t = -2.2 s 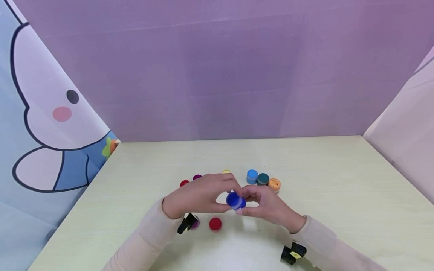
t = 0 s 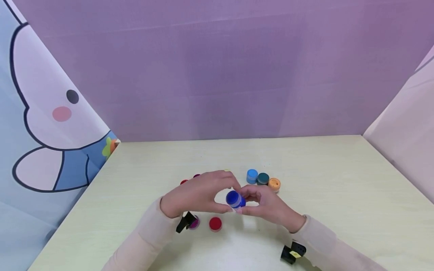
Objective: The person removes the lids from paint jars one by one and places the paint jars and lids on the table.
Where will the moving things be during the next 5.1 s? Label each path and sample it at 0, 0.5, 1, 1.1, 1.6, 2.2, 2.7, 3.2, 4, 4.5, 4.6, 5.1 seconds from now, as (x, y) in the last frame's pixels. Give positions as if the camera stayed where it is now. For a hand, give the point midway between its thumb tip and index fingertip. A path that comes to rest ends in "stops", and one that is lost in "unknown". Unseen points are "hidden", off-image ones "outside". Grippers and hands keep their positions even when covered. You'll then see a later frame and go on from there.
dark blue jar lid: (233, 198) (232, 199) (232, 198) (232, 198) (232, 199) (231, 196) (222, 193) (205, 199) (203, 210) stops
left hand: (235, 202) (232, 203) (234, 203) (235, 203) (233, 204) (233, 200) (223, 196) (207, 202) (204, 214) (206, 209) (208, 204) (227, 204)

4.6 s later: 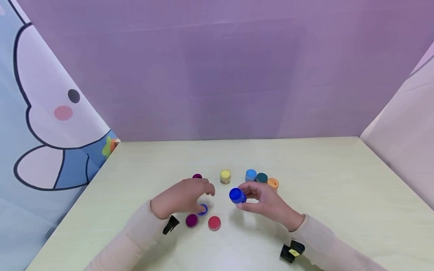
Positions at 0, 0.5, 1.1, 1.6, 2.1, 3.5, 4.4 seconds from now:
dark blue paint jar: (237, 196) (233, 200) (232, 208) (230, 201) (216, 179) (210, 176) hidden
left hand: (207, 204) (226, 204) (232, 211) (230, 203) (217, 182) (209, 178) (226, 177)
right hand: (235, 199) (231, 203) (228, 207) (234, 203) (241, 202) (254, 203) (250, 205)

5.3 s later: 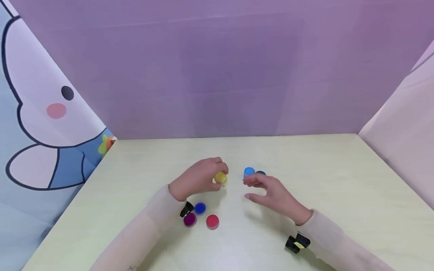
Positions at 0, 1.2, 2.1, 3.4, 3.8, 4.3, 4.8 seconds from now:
yellow paint jar: (221, 181) (237, 192) (238, 193) (237, 199) (237, 199) (238, 196) (238, 196)
yellow jar lid: (220, 177) (233, 189) (234, 189) (231, 194) (231, 194) (232, 191) (233, 191)
left hand: (223, 181) (236, 193) (237, 192) (232, 198) (233, 199) (236, 194) (237, 195)
right hand: (244, 190) (234, 193) stops

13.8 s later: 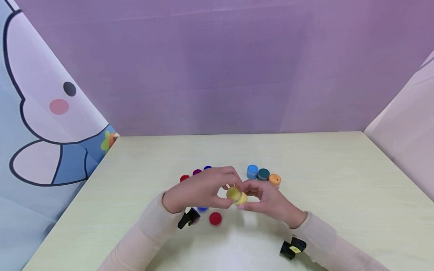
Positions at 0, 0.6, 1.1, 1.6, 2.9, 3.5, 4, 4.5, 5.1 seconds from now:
yellow paint jar: (241, 198) (240, 201) (240, 200) (239, 195) (247, 180) (246, 182) (244, 185) (240, 196) (239, 201)
yellow jar lid: (233, 193) (233, 196) (232, 195) (230, 185) (219, 199) (218, 202) stops
left hand: (236, 199) (234, 203) (235, 201) (232, 189) (222, 205) (221, 204) (224, 186) (239, 200) (239, 205)
right hand: (236, 199) (237, 201) (235, 200) (236, 196) (245, 184) (243, 186) (242, 188) (237, 197) (236, 201)

